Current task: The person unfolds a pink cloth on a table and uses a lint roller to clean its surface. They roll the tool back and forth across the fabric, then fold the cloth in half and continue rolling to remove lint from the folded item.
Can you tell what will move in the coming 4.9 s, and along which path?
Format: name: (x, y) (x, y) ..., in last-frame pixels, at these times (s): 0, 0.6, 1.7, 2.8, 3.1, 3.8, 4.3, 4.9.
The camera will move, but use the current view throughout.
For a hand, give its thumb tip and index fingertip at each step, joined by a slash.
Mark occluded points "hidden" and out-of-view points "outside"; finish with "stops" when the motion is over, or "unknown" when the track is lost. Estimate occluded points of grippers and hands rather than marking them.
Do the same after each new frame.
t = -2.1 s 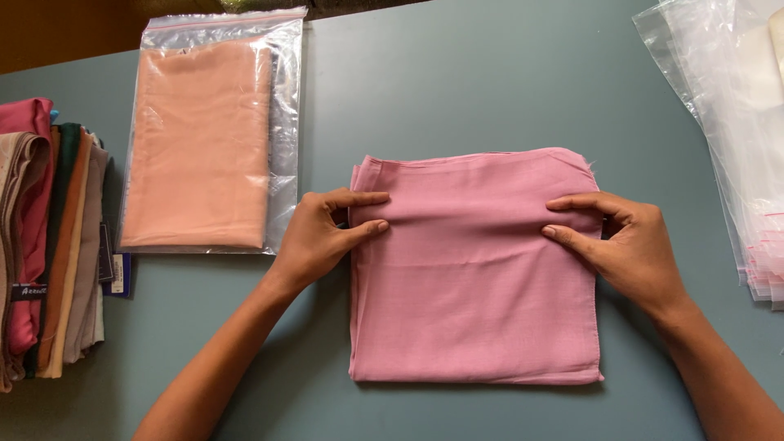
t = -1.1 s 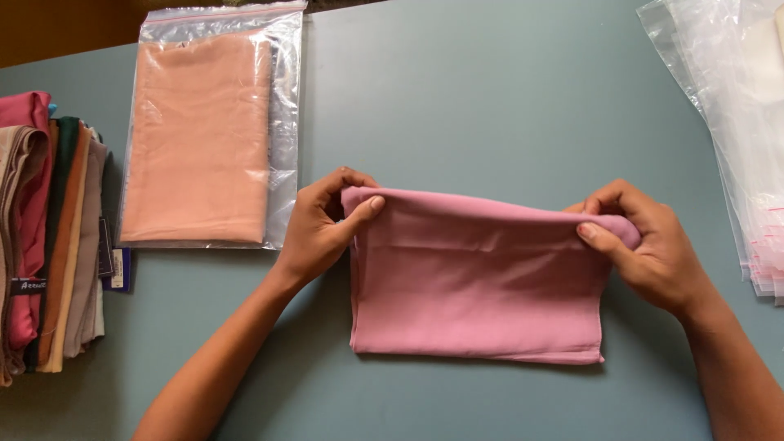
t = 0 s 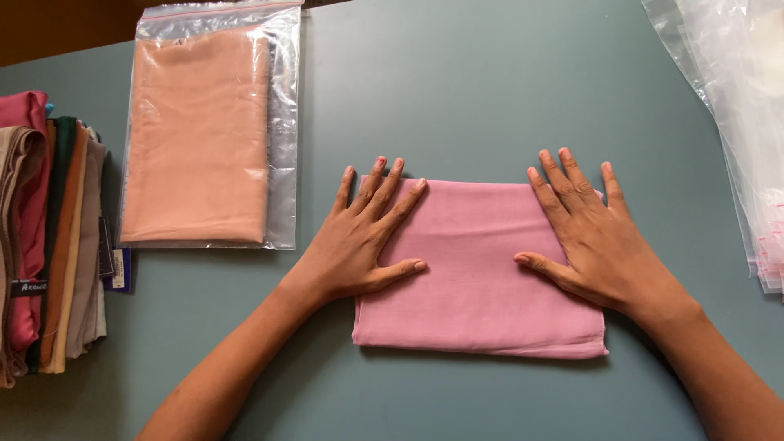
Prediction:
pink cloth: (479, 269) (481, 268) (481, 265) (479, 246) (478, 258) (484, 265) (487, 266) (491, 258)
left hand: (427, 265)/(424, 182) (373, 215)/(386, 167) (549, 320)/(576, 345) (541, 291)/(551, 293) (565, 311)/(588, 264) (541, 299)/(538, 205) (544, 294)/(541, 198) (450, 258)/(433, 169)
right hand: (517, 258)/(530, 169) (569, 209)/(588, 151) (603, 234)/(597, 195) (601, 245)/(614, 246) (604, 249)/(600, 242) (603, 237)/(629, 209) (668, 207)/(665, 175) (526, 265)/(529, 160)

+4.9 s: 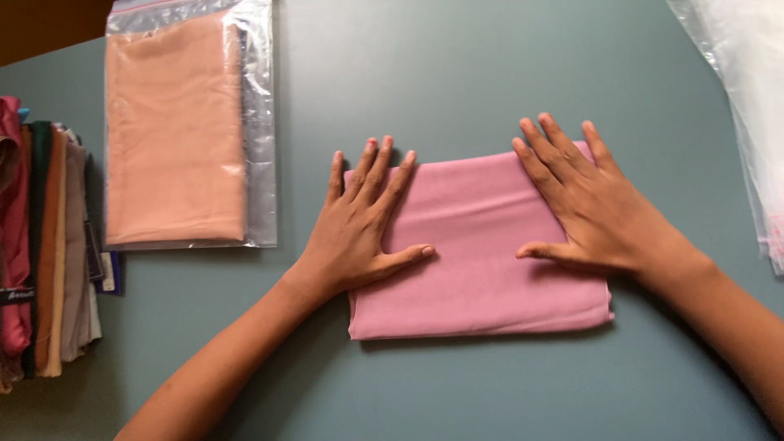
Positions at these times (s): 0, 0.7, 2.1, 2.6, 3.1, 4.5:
pink cloth: (479, 247) (453, 236) stops
white lint roller: hidden hidden outside (654, 124) (565, 165) (481, 357)
left hand: (434, 251)/(412, 157) (411, 307)/(393, 229) (426, 269)/(424, 178) (420, 281)/(422, 189) (410, 258)/(410, 176) (382, 203)/(385, 156)
right hand: (514, 255)/(513, 143) (479, 307)/(458, 209) outside (707, 150)/(712, 124) (617, 178)/(623, 169) (526, 343)/(517, 342)

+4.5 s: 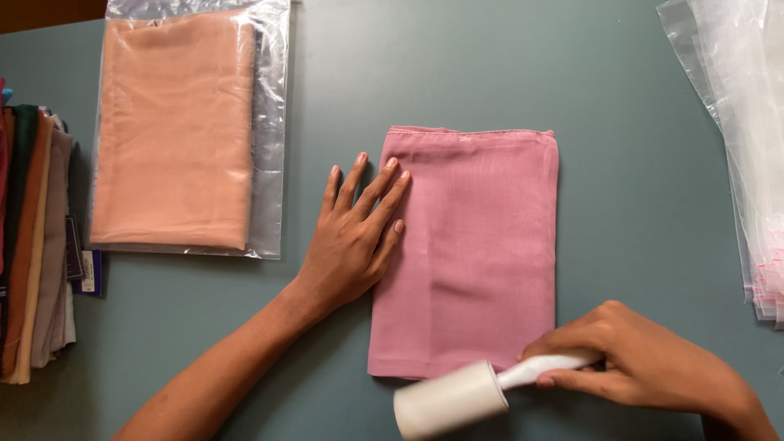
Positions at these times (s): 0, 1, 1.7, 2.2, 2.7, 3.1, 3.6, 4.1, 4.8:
white lint roller: (490, 386) (485, 390) (511, 387) (538, 341) (566, 355) (617, 183) (532, 225) (488, 117) (454, 269)
left hand: (398, 222)/(406, 176) (404, 227)/(405, 175) (408, 228)/(403, 175) (406, 229)/(404, 176) (429, 270)/(422, 190) (433, 285)/(424, 193) (433, 335)/(447, 328) (437, 340)/(444, 320) (297, 225)/(338, 190)
right hand: (537, 375)/(525, 371) (537, 379)/(517, 374) (568, 373)/(538, 369) (603, 343)/(571, 328) (621, 333)/(592, 327) (653, 236)/(652, 212) (584, 232)/(575, 213) (531, 137)/(531, 131) (510, 288)/(502, 272)

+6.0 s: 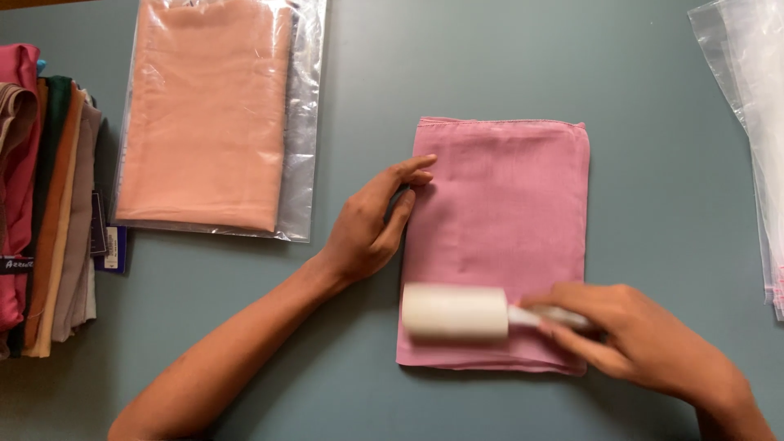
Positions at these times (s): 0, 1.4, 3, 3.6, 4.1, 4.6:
white lint roller: (492, 314) (494, 235) (754, 108) (734, 121) (735, 75) (735, 75)
left hand: (407, 195)/(428, 161) (472, 357)/(485, 362) (449, 183)/(455, 125) (450, 166)/(452, 128) (452, 164)/(453, 132) (436, 160)/(475, 123)
right hand: (547, 331)/(524, 313) (549, 243)/(529, 224) (757, 158)/(774, 138) (721, 161)/(746, 144) (654, 152)/(712, 79) (547, 176)/(564, 155)

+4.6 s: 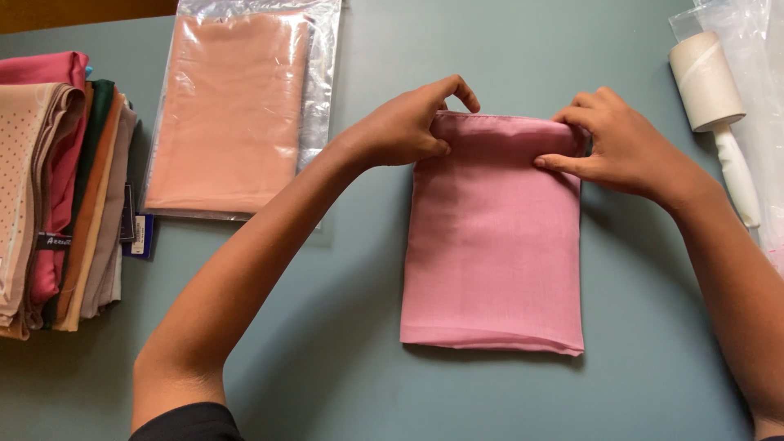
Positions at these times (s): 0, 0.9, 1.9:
pink cloth: (494, 234) (512, 192) (488, 285)
left hand: (434, 148)/(469, 115) (429, 101)/(512, 48) (440, 378)/(474, 382)
right hand: (538, 166)/(554, 147) (642, 125)/(626, 100) (581, 221)/(592, 183)

